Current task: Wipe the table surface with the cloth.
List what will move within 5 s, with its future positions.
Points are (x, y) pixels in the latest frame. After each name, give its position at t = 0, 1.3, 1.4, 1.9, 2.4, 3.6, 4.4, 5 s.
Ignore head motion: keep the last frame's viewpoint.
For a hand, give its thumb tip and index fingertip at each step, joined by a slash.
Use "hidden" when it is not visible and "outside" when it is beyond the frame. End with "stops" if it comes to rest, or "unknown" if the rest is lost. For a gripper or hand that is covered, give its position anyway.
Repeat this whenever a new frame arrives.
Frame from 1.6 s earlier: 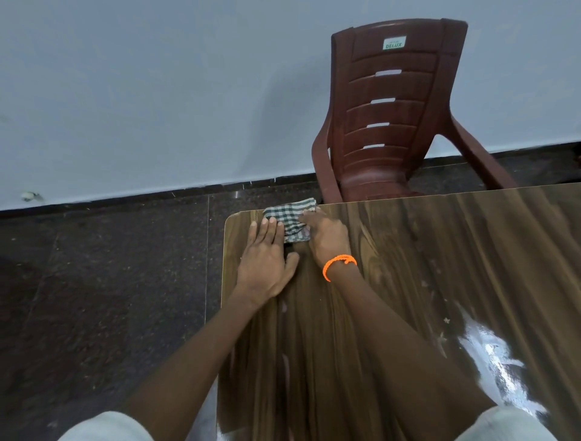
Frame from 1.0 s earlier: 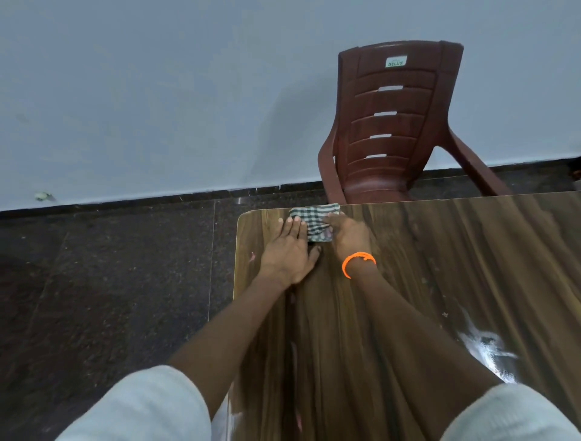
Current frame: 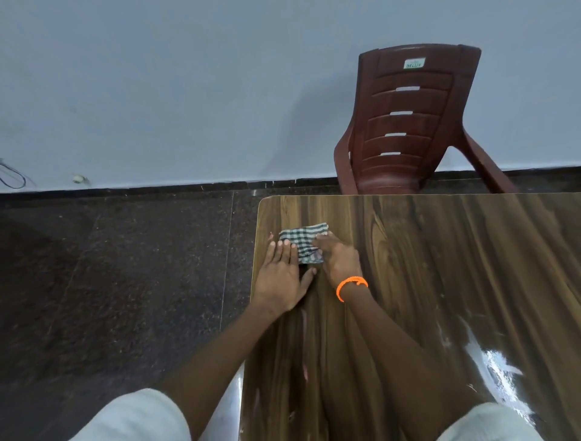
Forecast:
green and white checkered cloth: (304, 244) (332, 310) (329, 299) (307, 345) (311, 325) outside outside outside
left hand: (313, 267)/(289, 244) (343, 348)/(315, 309) (339, 331)/(312, 296) (318, 395)/(290, 354) (315, 367)/(295, 328) outside outside outside
right hand: (326, 256)/(313, 244) (356, 326)/(343, 309) (350, 312)/(338, 297) (334, 364)/(320, 345) (336, 340)/(325, 322) outside outside outside

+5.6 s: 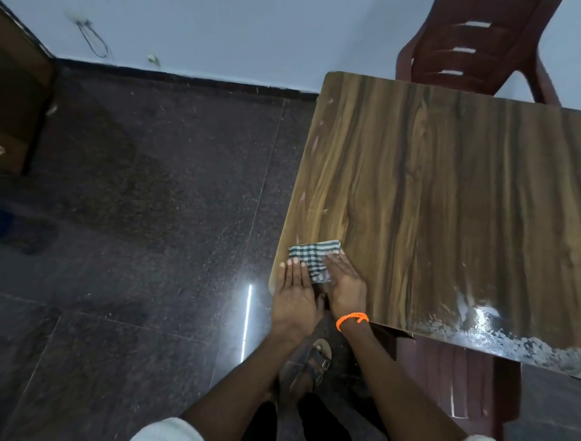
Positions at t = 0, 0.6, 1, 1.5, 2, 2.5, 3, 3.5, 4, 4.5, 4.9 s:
green and white checkered cloth: (315, 261) (318, 270) (287, 263) (314, 240) (304, 248) (292, 214) (325, 205) (310, 207) (311, 170) (333, 168) (311, 152)
left hand: (320, 293)/(297, 263) (319, 310)/(302, 280) (286, 299)/(270, 279) (301, 270)/(296, 242) (282, 283)/(283, 254) (278, 242)/(281, 219) (308, 232)/(310, 212) (292, 243)/(299, 220) (297, 198)/(300, 178) (320, 192)/(325, 175) (302, 177)/(302, 164)
right hand: (333, 282)/(324, 261) (344, 289)/(329, 269) (309, 280)/(296, 267) (329, 256)/(324, 239) (315, 266)/(314, 250) (303, 226)/(299, 217) (337, 222)/(335, 207) (322, 227)/(320, 210) (321, 185)/(319, 173) (346, 186)/(344, 171) (321, 167)/(319, 155)

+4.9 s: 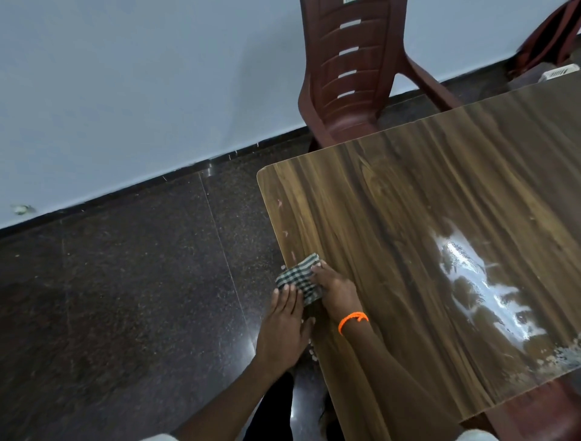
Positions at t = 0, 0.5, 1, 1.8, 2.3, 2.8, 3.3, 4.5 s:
green and white checkered cloth: (300, 279) (312, 244) (310, 260) (292, 226) (274, 191) (303, 177) (267, 170) (326, 297)
left hand: (312, 317)/(297, 293) (315, 274)/(306, 253) (319, 293)/(303, 268) (301, 254)/(288, 237) (282, 216)/(271, 204) (306, 198)/(298, 182) (278, 194)/(265, 180) (340, 336)/(320, 309)
right hand: (320, 289)/(310, 278) (332, 256)/(321, 244) (334, 275)/(322, 259) (317, 239)/(304, 224) (294, 199)/(285, 188) (321, 186)/(314, 175) (287, 178)/(277, 171) (348, 311)/(337, 298)

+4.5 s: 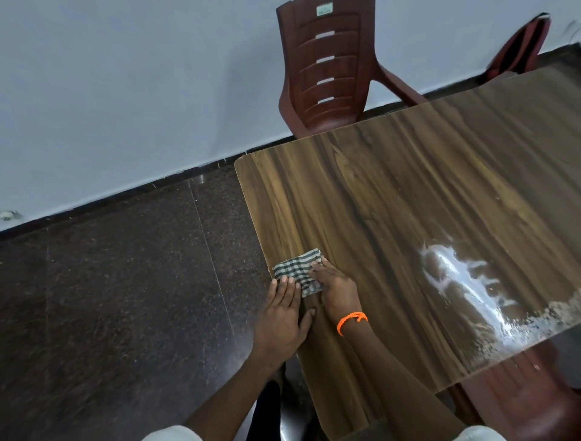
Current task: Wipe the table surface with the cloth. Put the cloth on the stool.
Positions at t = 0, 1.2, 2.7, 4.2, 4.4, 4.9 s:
green and white checkered cloth: (299, 273) (338, 419) outside outside outside outside
left hand: (312, 308)/(294, 286) (320, 431)/(322, 431) outside outside outside outside
right hand: (320, 286)/(310, 274) outside outside unknown

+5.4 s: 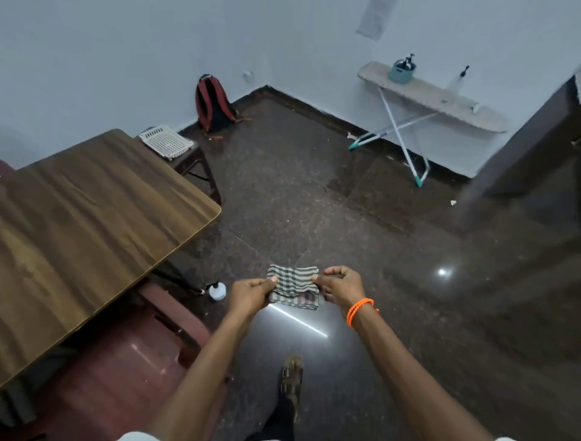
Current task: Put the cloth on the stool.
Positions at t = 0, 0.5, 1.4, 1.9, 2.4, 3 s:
green and white checkered cloth: (294, 286) (297, 200) (236, 121) (203, 106) (179, 108) (170, 129)
left hand: (279, 280)/(279, 289) (281, 202)/(282, 204) (226, 123)/(226, 125) (193, 108)/(193, 112) (170, 109)/(171, 112) (162, 131)/(163, 134)
right hand: (312, 279)/(324, 274) (308, 191)/(318, 187) (242, 114)/(247, 111) (208, 99)/(212, 96) (185, 105)/(190, 100) (174, 124)/(179, 123)

